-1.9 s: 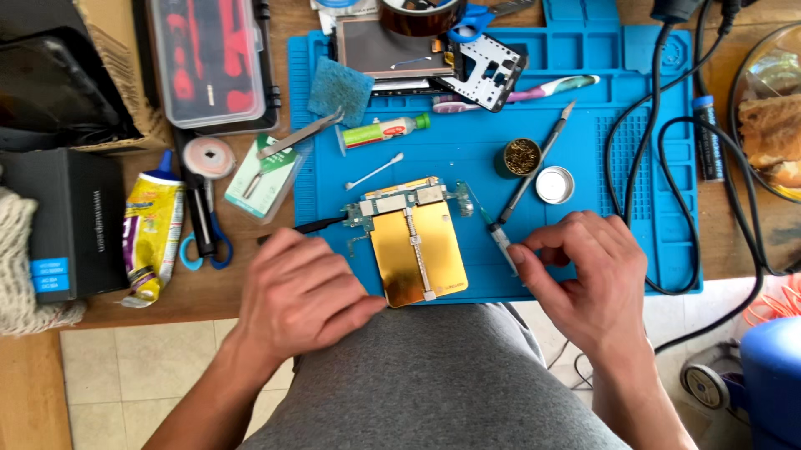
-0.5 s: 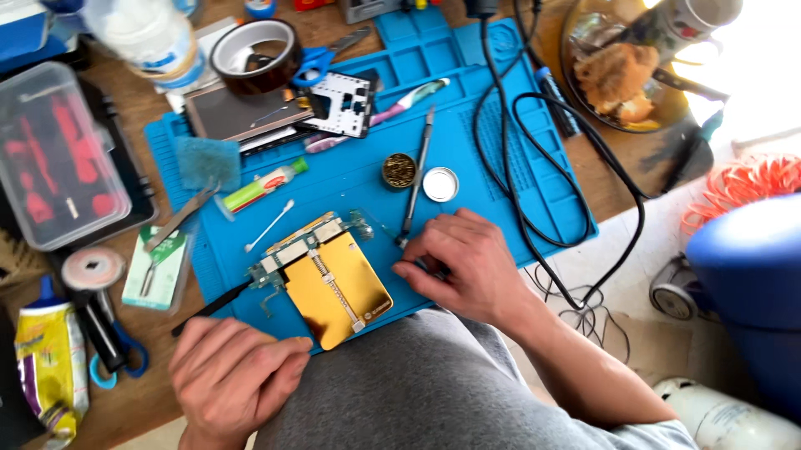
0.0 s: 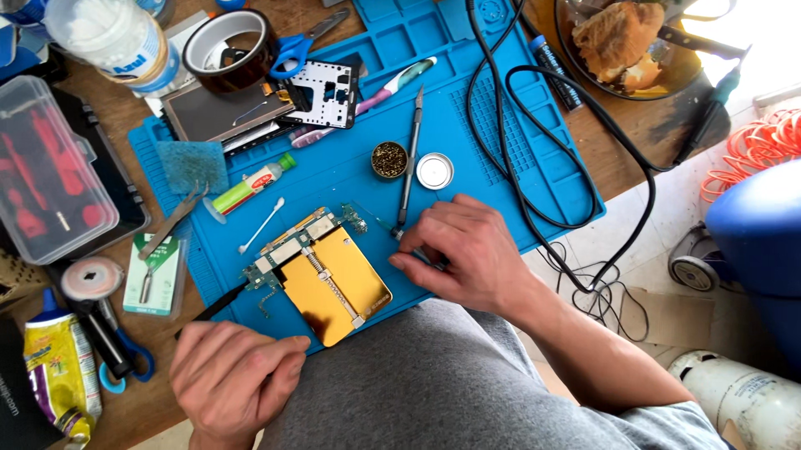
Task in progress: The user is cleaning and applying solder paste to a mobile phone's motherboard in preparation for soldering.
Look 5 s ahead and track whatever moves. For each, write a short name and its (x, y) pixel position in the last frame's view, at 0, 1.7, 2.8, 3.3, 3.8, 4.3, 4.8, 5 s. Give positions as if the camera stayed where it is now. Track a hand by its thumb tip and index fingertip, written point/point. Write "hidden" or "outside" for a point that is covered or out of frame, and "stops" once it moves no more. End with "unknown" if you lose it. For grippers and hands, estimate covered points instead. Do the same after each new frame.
pink and white toothbrush: (369, 103) (372, 105) (415, 92) (486, 110) (447, 205) (439, 220) (442, 210) (441, 209)
left hand: (302, 353)/(303, 345) (302, 321)/(285, 327) (301, 321)/(288, 325) (302, 322)/(288, 326) (320, 319)/(299, 321) (321, 311)/(298, 319) stops
right hand: (391, 260)/(407, 254) (405, 91)/(398, 71) (451, 78)/(445, 60) (498, 135)/(507, 110) (455, 208)/(461, 194) (444, 219)/(450, 207) stops

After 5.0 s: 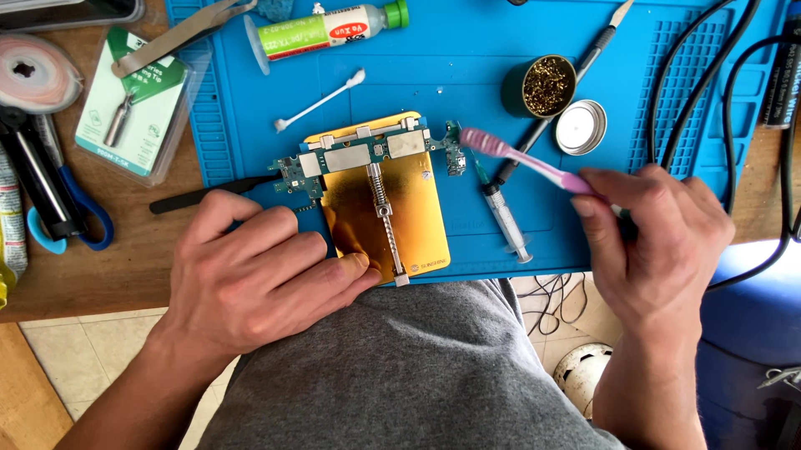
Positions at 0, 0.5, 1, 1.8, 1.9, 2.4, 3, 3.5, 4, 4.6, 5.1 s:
pink and white toothbrush: (567, 181) (566, 183) (561, 187) (566, 183) (567, 183) (558, 184) (569, 164) (556, 174) (569, 181) (570, 176) (560, 187)
right hand: (578, 197)/(588, 184) (575, 199)/(584, 182) (578, 193)/(589, 178) (581, 193)/(590, 177) (581, 196)/(590, 180) (576, 190)/(584, 172) (580, 179)/(593, 163) (576, 181)/(589, 169) (581, 197)/(591, 179) stops

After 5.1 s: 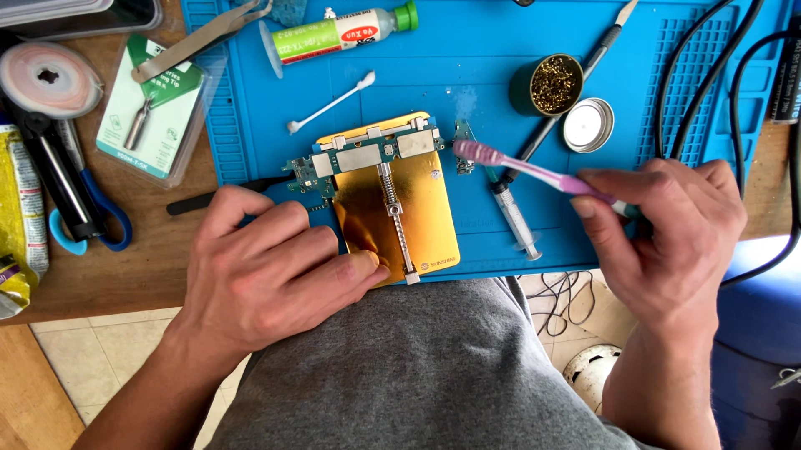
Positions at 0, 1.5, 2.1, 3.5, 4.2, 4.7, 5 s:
pink and white toothbrush: (564, 184) (659, 143) (628, 154) (654, 69) stops
white cotton swab: (333, 103) (333, 103) (333, 103) (387, 269) (422, 244) (572, 163) (552, 142)
left hand: (389, 253)/(360, 258) (359, 284)/(324, 274) (366, 294)/(328, 292) (340, 253)/(325, 254) (426, 269)/(421, 249) (414, 236)/(427, 222) (406, 236)/(401, 228)
right hand: (581, 191)/(594, 176) (635, 161)/(674, 162) (596, 172)/(641, 130) (494, 342)/(478, 200) (439, 276)/(446, 252) (552, 172)/(557, 173) (537, 140)/(549, 140)

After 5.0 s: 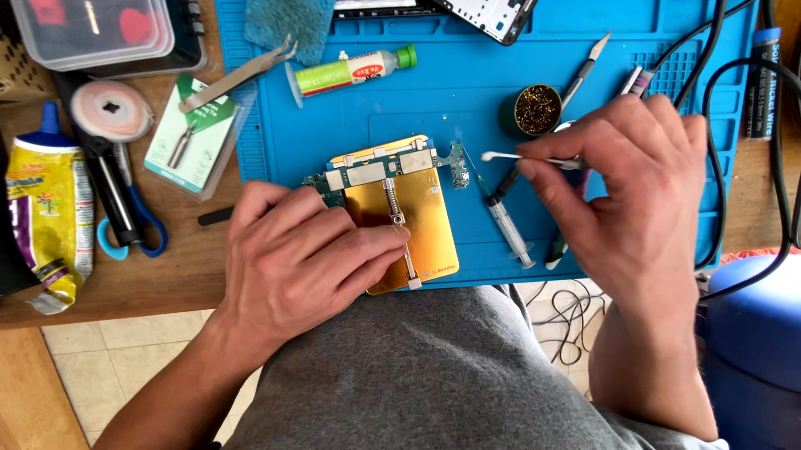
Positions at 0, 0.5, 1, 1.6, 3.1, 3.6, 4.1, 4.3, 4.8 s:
white cotton swab: (538, 159) (507, 161) (518, 160) (508, 162) (508, 161) (511, 163) (514, 161) (508, 166) (507, 166)
left hand: (405, 236)/(401, 229) (398, 229)/(394, 242) (384, 218)/(393, 240) stops
right hand: (519, 154)/(531, 154) (486, 156)/(498, 157) (498, 148)/(509, 155) (494, 153)/(502, 157) stops

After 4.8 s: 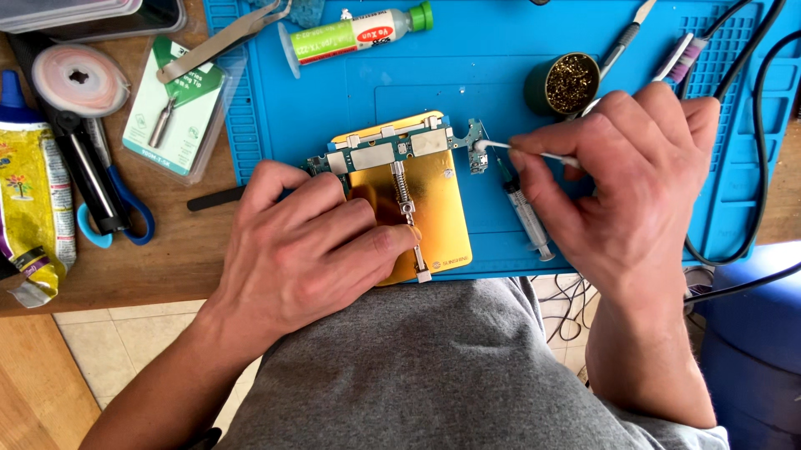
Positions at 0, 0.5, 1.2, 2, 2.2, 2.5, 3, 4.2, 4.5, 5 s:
white cotton swab: (533, 151) (531, 153) (543, 141) (532, 147) (540, 145) (532, 145) (533, 142) (530, 142) (530, 140) (566, 135)
right hand: (516, 135)/(527, 141) (514, 138)/(524, 142) (521, 130)/(537, 137) (513, 133)/(527, 137) (519, 136)/(529, 136) (513, 134)/(525, 139) (515, 134)/(525, 138) (513, 134)/(526, 143) (511, 131)/(526, 142) (548, 125)/(561, 132)

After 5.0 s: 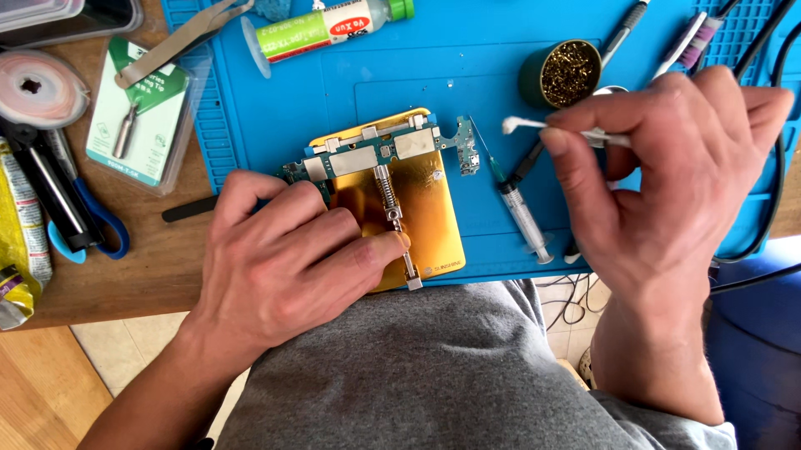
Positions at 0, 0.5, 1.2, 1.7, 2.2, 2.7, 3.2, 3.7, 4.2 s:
white cotton swab: (566, 130) (530, 148) (525, 147) (526, 145) (635, 147) (633, 168) (611, 163) (590, 161) (584, 161)
left hand: (373, 212)/(391, 240) (372, 214)/(395, 238) (370, 214)/(394, 237) (373, 217)/(395, 236) (398, 233)/(398, 241) (433, 292)/(410, 247) (426, 275)/(403, 263) (427, 286)/(386, 283) (413, 300)/(385, 291)
right hand: (545, 119)/(561, 126) (511, 140)/(525, 146) (510, 138)/(526, 148) (507, 138)/(525, 150) (632, 147)/(646, 162) (614, 156)/(649, 190) (600, 151)/(634, 170) (598, 151)/(628, 166) (592, 152)/(619, 166)

